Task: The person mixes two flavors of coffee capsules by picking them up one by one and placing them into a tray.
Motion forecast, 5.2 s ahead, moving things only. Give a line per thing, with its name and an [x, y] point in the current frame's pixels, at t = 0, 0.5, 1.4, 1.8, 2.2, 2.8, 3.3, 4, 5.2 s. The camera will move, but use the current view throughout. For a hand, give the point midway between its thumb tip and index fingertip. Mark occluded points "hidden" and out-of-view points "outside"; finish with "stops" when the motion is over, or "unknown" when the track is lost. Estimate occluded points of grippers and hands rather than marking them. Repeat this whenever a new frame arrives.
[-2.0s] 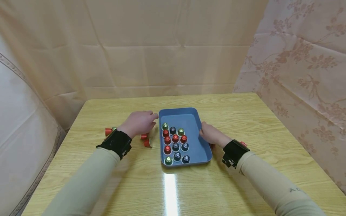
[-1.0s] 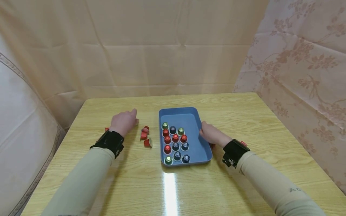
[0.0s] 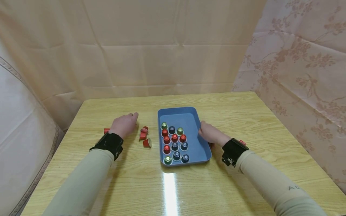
green coffee capsule: hidden [139, 120] [152, 115] [159, 113] [167, 114] [170, 117] [166, 120] stops
left hand: [136, 122] [139, 120] [152, 116] [159, 115] [168, 116] [172, 117] [169, 118] [166, 119] [150, 124]

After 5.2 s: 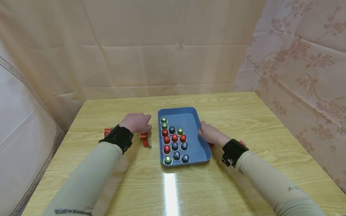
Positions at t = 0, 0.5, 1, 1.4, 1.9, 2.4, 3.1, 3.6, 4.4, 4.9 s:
red coffee capsule: hidden hidden [151, 125] [153, 117] [157, 112] [161, 113] [166, 116] [168, 120] [167, 124] [167, 124]
left hand: [150, 124] [149, 130] [151, 126] [154, 117] [159, 113] [164, 114] [169, 118] [171, 122] [166, 120] [151, 121]

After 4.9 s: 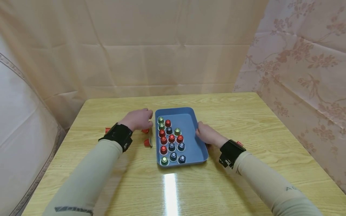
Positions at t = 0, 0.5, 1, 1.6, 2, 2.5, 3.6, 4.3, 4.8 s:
red coffee capsule: [145, 131] [147, 130] [147, 127] [151, 114] [157, 112] [167, 115] [176, 121] [176, 125] [175, 125]
left hand: [152, 121] [148, 131] [148, 129] [153, 116] [159, 114] [169, 117] [177, 123] [178, 125] [174, 121]

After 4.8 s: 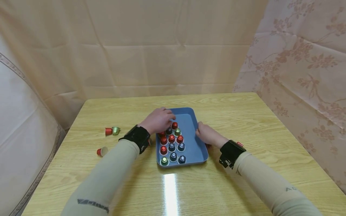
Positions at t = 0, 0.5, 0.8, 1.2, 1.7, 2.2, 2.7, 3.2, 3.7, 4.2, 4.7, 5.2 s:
red coffee capsule: [148, 143] [148, 143] [148, 143] [148, 143] [149, 141] [148, 139] [155, 134] [171, 139] [185, 145] [190, 151] [189, 154] [190, 157]
left hand: [174, 121] [160, 119] [153, 123] [152, 134] [150, 144] [151, 141] [157, 137] [173, 142] [185, 147] [190, 152] [189, 154] [189, 158]

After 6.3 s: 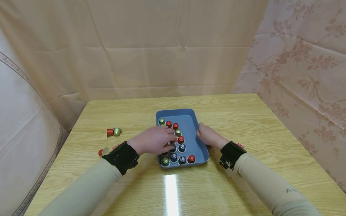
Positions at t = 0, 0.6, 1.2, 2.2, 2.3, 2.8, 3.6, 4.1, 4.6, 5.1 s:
green coffee capsule: [117, 132] hidden hidden hidden hidden [126, 133] [130, 132] [136, 131] [141, 129] [148, 130]
left hand: [175, 145] [148, 136] [126, 134] [122, 133] [122, 133] [126, 135] [133, 134] [138, 133] [144, 132] [151, 133]

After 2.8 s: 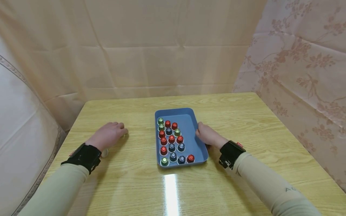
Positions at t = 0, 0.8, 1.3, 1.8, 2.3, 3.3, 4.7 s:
green coffee capsule: [125, 133] [129, 132] [135, 131] [140, 129] [147, 130] [165, 134] [187, 144]
left hand: [124, 135] [132, 134] [137, 133] [143, 132] [150, 133] [167, 137] [188, 145]

